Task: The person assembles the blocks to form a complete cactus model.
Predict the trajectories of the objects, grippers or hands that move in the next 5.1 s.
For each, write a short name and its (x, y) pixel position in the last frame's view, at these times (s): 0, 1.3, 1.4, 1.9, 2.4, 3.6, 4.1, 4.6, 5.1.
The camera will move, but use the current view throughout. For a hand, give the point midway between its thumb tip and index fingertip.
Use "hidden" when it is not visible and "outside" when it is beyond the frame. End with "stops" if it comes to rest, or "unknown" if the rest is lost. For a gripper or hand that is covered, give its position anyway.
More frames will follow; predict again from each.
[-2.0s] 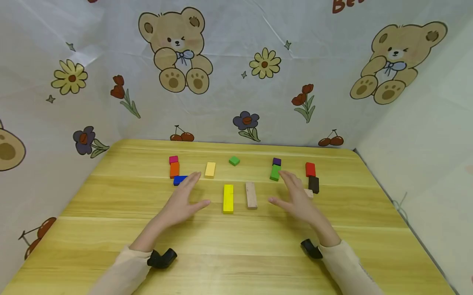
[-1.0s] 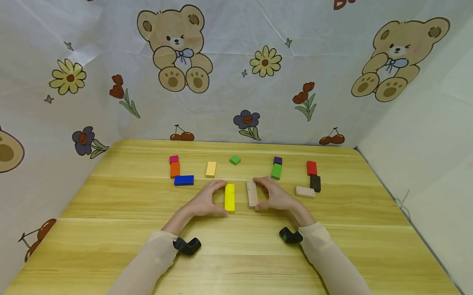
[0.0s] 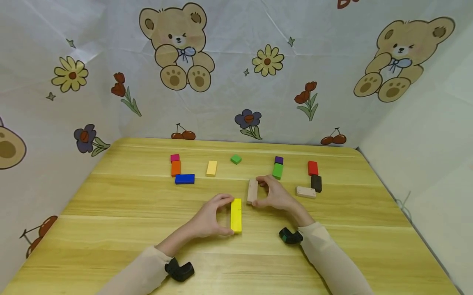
long bright yellow block: (236, 216) (239, 234) stops
long natural wood block: (253, 191) (242, 200) stops
small green square block: (236, 159) (236, 159) (236, 159) (236, 159) (236, 159) (236, 159) (236, 161) (240, 165) (240, 179)
left hand: (238, 216) (242, 235) (242, 235) (242, 235) (242, 235) (245, 223) unknown
right hand: (257, 192) (246, 200) (246, 201) (245, 201) (244, 201) (240, 157) (240, 160) (244, 166) (244, 179)

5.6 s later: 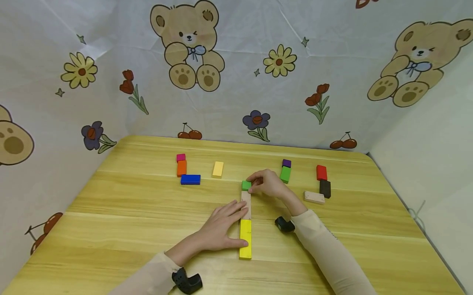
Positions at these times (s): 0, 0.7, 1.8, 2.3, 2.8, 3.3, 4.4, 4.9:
short natural wood block: (315, 197) (315, 197) (315, 197) (315, 197) (315, 197) (314, 197) (267, 198) (263, 199)
right hand: (251, 187) (251, 188) (312, 190) (326, 198) (325, 199) (325, 201) (278, 200) (274, 202)

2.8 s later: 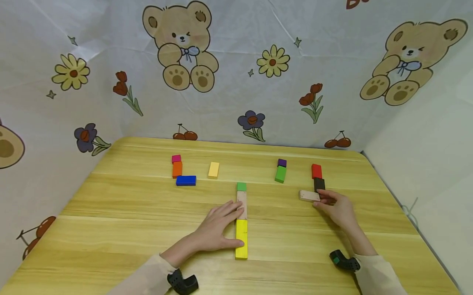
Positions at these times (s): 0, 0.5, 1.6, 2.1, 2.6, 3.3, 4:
short natural wood block: (310, 196) (309, 196) (262, 197) (258, 199) stops
right hand: (320, 198) (320, 199) (273, 200) (269, 201) (267, 203) (266, 203) (305, 181)

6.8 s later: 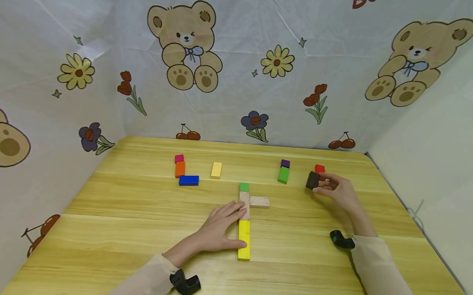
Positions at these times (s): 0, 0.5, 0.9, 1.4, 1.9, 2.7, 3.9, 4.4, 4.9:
dark brown block: (313, 181) (284, 177) (271, 181) (268, 186) stops
right hand: (320, 181) (291, 178) (279, 181) (275, 187) (274, 189) (273, 191) (319, 163) (326, 167) (325, 172)

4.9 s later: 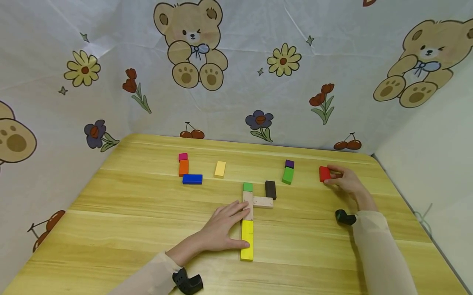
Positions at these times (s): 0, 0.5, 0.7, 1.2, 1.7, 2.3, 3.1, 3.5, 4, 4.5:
red block: (324, 174) (324, 174) (324, 175) (324, 173) (302, 166) (269, 167) (267, 170) (269, 171) stops
right hand: (330, 173) (330, 174) (330, 174) (329, 172) (309, 166) (275, 166) (273, 169) (275, 171) stops

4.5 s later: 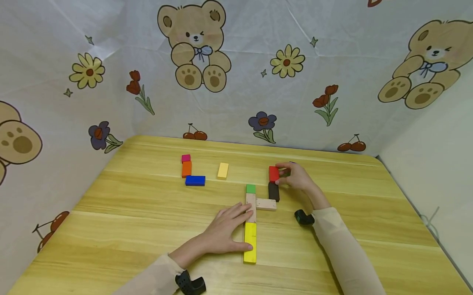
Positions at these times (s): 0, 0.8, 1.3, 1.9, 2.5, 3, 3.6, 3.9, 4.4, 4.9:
short pale yellow block: (222, 171) (222, 171) (222, 171) (222, 171) (222, 171) (222, 171) (222, 171) (223, 171) (223, 170) (244, 166)
right hand: (279, 174) (279, 175) (279, 171) (276, 186) (273, 194) (273, 194) unknown

